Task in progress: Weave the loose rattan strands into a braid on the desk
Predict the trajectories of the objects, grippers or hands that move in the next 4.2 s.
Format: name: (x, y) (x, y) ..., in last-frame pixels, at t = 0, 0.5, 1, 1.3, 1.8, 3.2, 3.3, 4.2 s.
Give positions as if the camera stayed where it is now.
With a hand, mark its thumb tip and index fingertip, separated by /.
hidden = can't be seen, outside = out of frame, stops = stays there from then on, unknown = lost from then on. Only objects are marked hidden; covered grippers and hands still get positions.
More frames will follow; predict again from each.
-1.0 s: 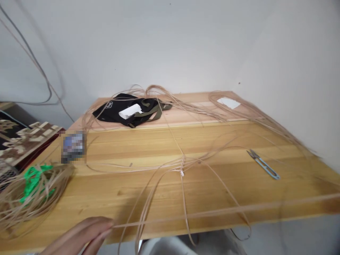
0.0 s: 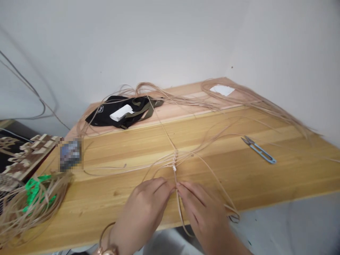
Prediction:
long loose rattan strand: (176, 187) (179, 190) (185, 190) (192, 148) (179, 140) (177, 137) (178, 136) (176, 145)
left hand: (168, 194)/(176, 192) (174, 192)/(179, 198) (177, 190)/(180, 197) (171, 153)/(174, 153) (176, 150)/(177, 146) (178, 151)/(175, 147) (178, 151)/(176, 149) (176, 148)/(177, 150)
right hand: (187, 195)/(177, 186) (189, 197)/(179, 190) (195, 192)/(188, 196) (206, 147)/(204, 151) (178, 138)/(179, 144) (180, 136)/(178, 137) (181, 135)/(180, 137) (179, 145)/(176, 147)

